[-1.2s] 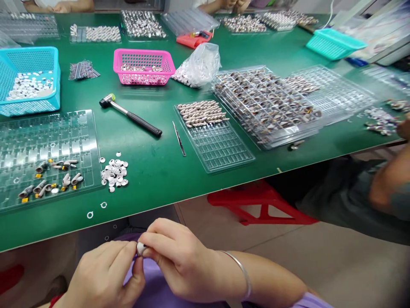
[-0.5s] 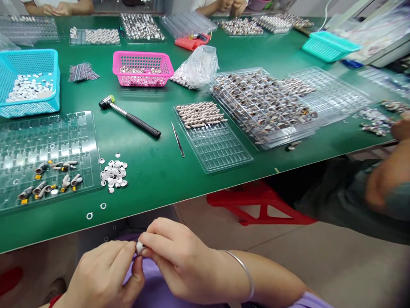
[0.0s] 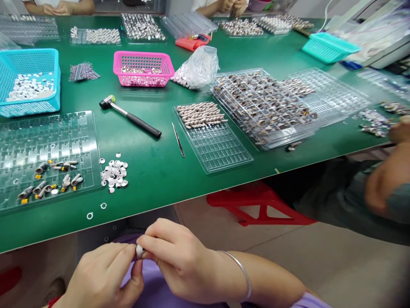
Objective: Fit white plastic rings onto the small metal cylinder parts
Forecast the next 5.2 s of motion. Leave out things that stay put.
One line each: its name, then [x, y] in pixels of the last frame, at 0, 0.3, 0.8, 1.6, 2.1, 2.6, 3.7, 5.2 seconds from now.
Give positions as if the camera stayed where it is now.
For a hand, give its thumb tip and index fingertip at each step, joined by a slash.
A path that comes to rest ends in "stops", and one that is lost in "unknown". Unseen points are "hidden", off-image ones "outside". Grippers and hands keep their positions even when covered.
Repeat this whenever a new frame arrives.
small metal part with white cap: [140, 250] [140, 254] [142, 258] [142, 252] [142, 254] [139, 250] [139, 256] [147, 266]
left hand: [135, 254]/[142, 261] [131, 256]/[141, 258] [133, 263]/[142, 261] [135, 257]/[146, 261] [136, 257]/[144, 261] [140, 256]/[142, 250] [137, 259]/[140, 267] [145, 270]/[146, 284]
right hand: [154, 249]/[140, 257] [156, 253]/[138, 254] [161, 255]/[141, 254] [158, 250]/[141, 256] [157, 248]/[140, 255] [151, 252]/[138, 250] [148, 256]/[138, 259] [163, 265]/[151, 281]

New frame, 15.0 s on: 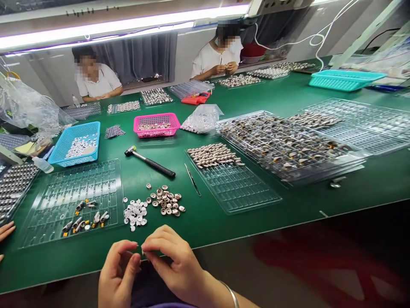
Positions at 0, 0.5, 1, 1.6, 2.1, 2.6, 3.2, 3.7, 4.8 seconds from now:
small metal cylinder part with yellow tab: [143, 251] [141, 252] [144, 254] [145, 267] [149, 286] [155, 288] [154, 289] [163, 248] [159, 257]
white plastic ring: hidden [137, 250] [140, 253] [142, 268] [147, 290] [153, 292] [152, 293] [146, 275] [145, 247]
left hand: [141, 257]/[137, 249] [137, 252]/[136, 247] [139, 260]/[135, 253] [141, 265]/[141, 267] [148, 287]/[142, 288] [153, 292]/[149, 296] [152, 286]/[145, 297] [136, 273]/[143, 275] [141, 257]/[144, 247]
right hand: [148, 253]/[142, 254] [143, 261]/[140, 247] [146, 254]/[144, 257] [152, 270]/[145, 272] [155, 285]/[155, 300] [163, 294]/[156, 305] [158, 296]/[162, 305] [166, 250]/[163, 254] [158, 263]/[158, 265]

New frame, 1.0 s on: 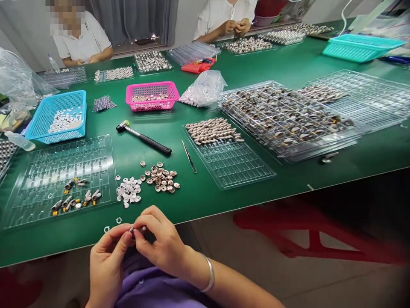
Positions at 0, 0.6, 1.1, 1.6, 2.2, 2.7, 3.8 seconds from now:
small metal cylinder part with yellow tab: [135, 231] [136, 244] [141, 262] [146, 263] [145, 263] [155, 225] [150, 235]
white plastic ring: [131, 230] [134, 245] [139, 264] [145, 265] [143, 265] [138, 249] [137, 224]
left hand: [130, 237]/[126, 230] [133, 242]/[133, 243] [140, 262]/[134, 262] [145, 266]/[141, 269] [144, 260]/[137, 268] [128, 248]/[135, 249] [133, 233]/[136, 225]
right hand: [138, 231]/[135, 234] [144, 246]/[136, 248] [146, 259]/[146, 272] [154, 266]/[148, 276] [150, 268]/[153, 274] [158, 226]/[155, 230] [150, 239]/[150, 242]

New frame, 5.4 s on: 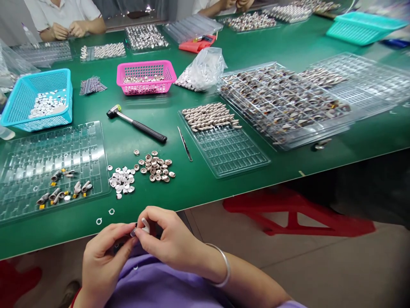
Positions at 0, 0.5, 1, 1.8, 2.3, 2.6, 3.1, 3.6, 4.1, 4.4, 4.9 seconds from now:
small metal cylinder part with yellow tab: [141, 228] [141, 228] [146, 226] [173, 196] [152, 221] [148, 226] [148, 218] stops
white plastic ring: [133, 233] [134, 234] [138, 232] [166, 198] [147, 222] [143, 227] [141, 221] stops
left hand: [135, 238]/[138, 229] [129, 245]/[120, 225] [134, 240]/[128, 225] [148, 182]/[150, 184] [138, 221]/[141, 211] [140, 224]/[142, 214] [142, 229]/[140, 218] [143, 228]/[142, 220] [135, 234]/[145, 231] [139, 234]/[146, 230] [139, 228]/[140, 222]
right hand: [138, 233]/[143, 237] [136, 236]/[143, 235] [135, 233]/[143, 230] [169, 197]/[171, 202] [153, 227]/[153, 229] [150, 233]/[149, 234] [146, 222]/[150, 227] [145, 223]/[150, 228] [138, 235]/[146, 229] [142, 232]/[147, 228] [148, 222]/[152, 228]

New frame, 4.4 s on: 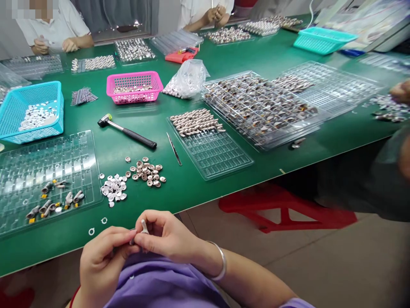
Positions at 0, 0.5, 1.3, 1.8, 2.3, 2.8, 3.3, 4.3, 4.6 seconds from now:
small metal cylinder part with yellow tab: [143, 228] [142, 227] [142, 228] [140, 222] [140, 229] [137, 234] [137, 233] [144, 238] [140, 225]
left hand: [132, 243]/[138, 238] [132, 237]/[133, 230] [128, 241]/[134, 237] [136, 239]/[135, 232] [138, 242]/[137, 232] [133, 240]/[132, 229] [131, 242]/[130, 229] [145, 242]/[147, 232] [136, 238]/[134, 226]
right hand: [133, 241]/[139, 237] [140, 230]/[144, 235] [134, 237]/[140, 232] [131, 234]/[135, 229] [133, 242]/[137, 241] [135, 238]/[136, 240] [134, 238]/[136, 240] [147, 243]/[138, 238] [139, 239]/[141, 220]

